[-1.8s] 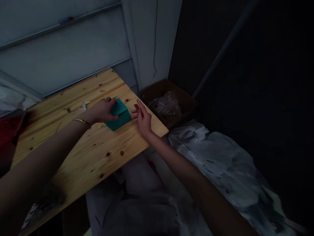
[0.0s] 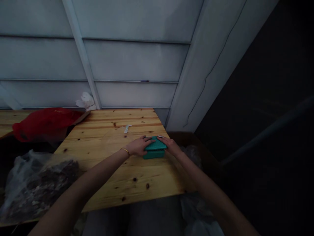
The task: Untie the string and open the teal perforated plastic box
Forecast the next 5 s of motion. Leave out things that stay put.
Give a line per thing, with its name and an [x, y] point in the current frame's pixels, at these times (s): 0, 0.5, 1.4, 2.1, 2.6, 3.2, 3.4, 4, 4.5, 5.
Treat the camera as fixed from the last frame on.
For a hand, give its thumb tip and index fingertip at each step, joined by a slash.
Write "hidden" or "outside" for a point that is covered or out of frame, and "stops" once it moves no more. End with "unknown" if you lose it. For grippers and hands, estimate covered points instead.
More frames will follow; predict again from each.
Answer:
teal perforated plastic lid: [155, 144] [156, 140] [121, 176] [117, 177] [119, 174] [115, 174] [112, 169] [159, 141] [153, 143] [120, 161]
teal perforated tray filled with small silvery pieces: hidden [153, 147] hidden hidden hidden hidden [120, 181] stops
left hand: [147, 152]/[155, 141] [146, 141]/[153, 137] [113, 179]/[113, 167] [113, 182]/[110, 165] [111, 192]/[110, 193] [109, 189]/[109, 189] [105, 178]/[106, 179] [138, 141]/[139, 139] [139, 142]/[136, 135] [98, 175]/[97, 174]
right hand: [163, 144]/[156, 138] [165, 140]/[157, 135] [130, 178]/[131, 173] [141, 178]/[139, 174] unknown

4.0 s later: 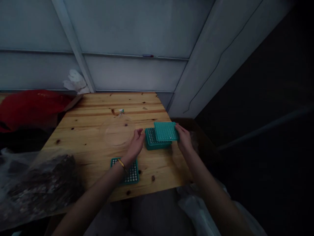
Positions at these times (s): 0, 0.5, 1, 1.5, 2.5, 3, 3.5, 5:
teal perforated plastic lid: [166, 131] [159, 133] [123, 154] [129, 146] [119, 162] [125, 155] [130, 152] [130, 150]
left hand: [144, 132]/[144, 130] [146, 135]/[141, 125] [99, 171]/[98, 170] [108, 175]/[110, 173] [110, 176]/[113, 171] [122, 169]/[122, 166] [126, 163]/[125, 162] [125, 162]/[124, 161]
right hand: [175, 125]/[174, 124] [169, 126]/[169, 123] [135, 147]/[136, 141] [141, 145]/[142, 140] [129, 165]/[129, 160] [136, 159]/[137, 155] [139, 156]/[139, 153] [139, 154]/[139, 150]

